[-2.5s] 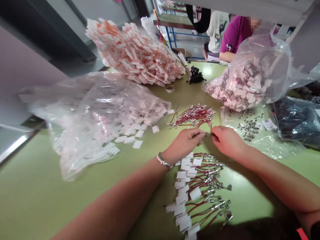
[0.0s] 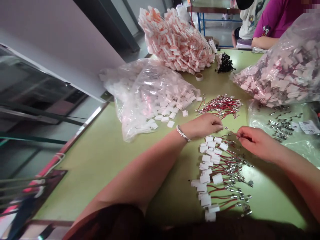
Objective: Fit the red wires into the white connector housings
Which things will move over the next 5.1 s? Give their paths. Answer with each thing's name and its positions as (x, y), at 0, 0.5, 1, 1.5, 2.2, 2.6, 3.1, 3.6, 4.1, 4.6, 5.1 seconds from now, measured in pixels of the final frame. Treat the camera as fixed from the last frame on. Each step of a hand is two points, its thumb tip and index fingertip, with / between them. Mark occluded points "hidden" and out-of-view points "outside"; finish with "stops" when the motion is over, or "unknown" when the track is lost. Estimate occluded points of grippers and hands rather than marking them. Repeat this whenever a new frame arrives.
bunch of red wires with white housings: (220, 175) (220, 175) (212, 199) (217, 194) stops
red wire with metal terminals: (232, 132) (237, 130) (244, 119) (220, 132) (233, 137) stops
clear plastic bag with small metal parts: (282, 130) (282, 130) (282, 130) (282, 130) (282, 130) (277, 135) (276, 132) (285, 135) stops
left hand: (222, 128)/(219, 134) (229, 126)/(228, 133) (231, 180)/(228, 181) (241, 161)/(233, 165) (229, 129)/(233, 128) (233, 131)/(235, 132) (236, 134)/(237, 136) (236, 133)/(236, 137) (235, 127)/(233, 135) (233, 129)/(230, 136) (235, 137)/(229, 141)
right hand: (239, 142)/(239, 143) (239, 142)/(246, 146) (245, 130)/(248, 134) (230, 135)/(233, 138) (269, 113)/(264, 115) (279, 114)/(279, 111) (269, 104)/(260, 105) (273, 141)/(262, 138) (263, 122)/(260, 121) (239, 130)/(235, 133) (258, 122)/(253, 122)

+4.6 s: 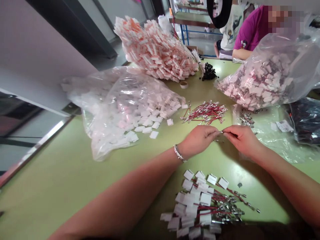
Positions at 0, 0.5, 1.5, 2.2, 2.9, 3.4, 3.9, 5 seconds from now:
red wire with metal terminals: (218, 133) (224, 140) (217, 144) stops
red wire with metal terminals: hidden hidden hidden hidden (184, 99) (219, 124) (223, 131) (219, 137)
left hand: (218, 133)/(217, 141) (221, 141)/(216, 146) (201, 125)/(199, 126) (216, 123)/(219, 123) (188, 98)/(186, 97) (223, 127)/(222, 125) (222, 133)/(227, 135) (214, 115)/(211, 121)
right hand: (224, 134)/(221, 137) (240, 124)/(237, 125) (244, 123)/(245, 127) (238, 124)/(238, 125) (239, 123)/(238, 124) (230, 128)/(226, 129) (230, 134)/(230, 139) (251, 132)/(250, 133)

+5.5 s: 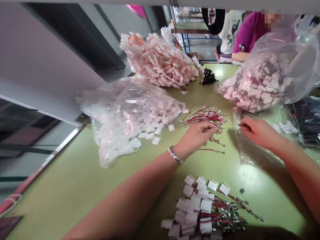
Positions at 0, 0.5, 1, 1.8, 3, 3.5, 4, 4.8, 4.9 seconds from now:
red wire with metal terminals: (214, 129) (217, 137) (215, 139) hidden hidden hidden hidden hidden hidden
red wire with metal terminals: hidden hidden hidden (215, 130) (218, 134) (220, 139) (221, 144) (209, 148) (209, 148)
left hand: (217, 130)/(218, 134) (220, 138)/(221, 143) (214, 141)/(221, 131) (216, 141)/(218, 135) (220, 136)/(217, 145) (222, 140)/(218, 149) (221, 146)/(218, 150) (207, 117)/(206, 117) (204, 113)/(202, 115)
right hand: (240, 129)/(240, 131) (227, 138)/(226, 142) (226, 140)/(226, 145) (252, 137)/(251, 136) (234, 132)/(233, 135) (226, 139)/(228, 145) (224, 143)/(229, 150) (250, 131)/(245, 130) unknown

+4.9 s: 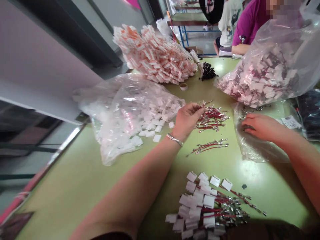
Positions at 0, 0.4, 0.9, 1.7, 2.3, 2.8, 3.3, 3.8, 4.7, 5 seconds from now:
red wire with metal terminals: (204, 107) (194, 101) (217, 124) (219, 128) (219, 131) (219, 134) (213, 142) hidden hidden hidden
red wire with metal terminals: hidden hidden hidden hidden hidden hidden (211, 123) (219, 132) (221, 136) (222, 141)
left hand: (205, 110)/(202, 111) (194, 106)/(194, 107) (221, 124)/(220, 130) (223, 130)/(221, 137) (222, 132)/(221, 140) (215, 125)/(218, 129) (215, 120)/(215, 129) (225, 133)/(222, 143) (220, 137)/(217, 145) (214, 144)/(212, 148)

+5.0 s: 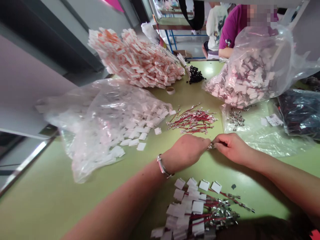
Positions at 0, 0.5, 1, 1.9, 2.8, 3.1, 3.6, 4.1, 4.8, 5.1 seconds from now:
red wire with metal terminals: (210, 144) (202, 142) hidden hidden hidden hidden hidden hidden hidden hidden
red wire with metal terminals: hidden (199, 132) (207, 134) (212, 145) (204, 151) (204, 151) (204, 151) hidden hidden hidden
red wire with metal terminals: hidden hidden hidden hidden (199, 124) (198, 124) (202, 134) (208, 136) (213, 143) (204, 148)
left hand: (203, 147)/(201, 152) (199, 131)/(203, 135) (208, 133)/(207, 143) (205, 149)/(205, 153) (199, 125)/(201, 129) (197, 126)/(200, 129) (204, 135)/(200, 144) (212, 138)/(212, 143) (211, 144)/(212, 146) (199, 148)/(201, 150)
right hand: (215, 145)/(214, 150) (237, 128)/(235, 129) (219, 133)/(216, 135) (216, 147)/(221, 152) (216, 132)/(213, 131) (235, 126)/(232, 128) (232, 127)/(232, 129) (214, 136)/(215, 140) (216, 143)/(222, 150) (217, 147)/(215, 149)

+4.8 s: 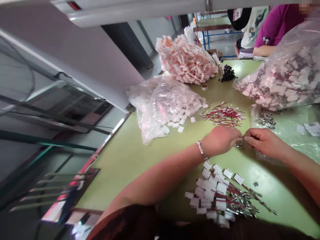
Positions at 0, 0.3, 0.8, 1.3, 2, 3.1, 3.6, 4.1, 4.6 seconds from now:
red wire with metal terminals: (240, 138) (232, 140) (225, 140) (225, 140) hidden hidden hidden hidden hidden
red wire with metal terminals: hidden hidden hidden (229, 139) (228, 144) (232, 166) stops
white connector housing: hidden hidden (181, 128) (207, 133) (222, 146) (216, 164) stops
white connector housing: hidden hidden hidden hidden hidden (193, 123) (202, 126) (210, 135) (214, 142)
left hand: (238, 139)/(238, 141) (228, 139)/(228, 142) (186, 126)/(181, 127) (204, 131)/(206, 131) (222, 146)/(223, 146) (193, 124)/(198, 120) (201, 126)/(202, 123) (210, 136)/(212, 130) (213, 141)/(216, 138)
right hand: (244, 138)/(249, 146) (244, 142)/(241, 144) (238, 134)/(237, 138) (235, 140)/(234, 143) (232, 146)/(232, 150) (226, 139)/(226, 140) (226, 130)/(224, 134) (224, 137)/(221, 140) (222, 146)/(223, 153)

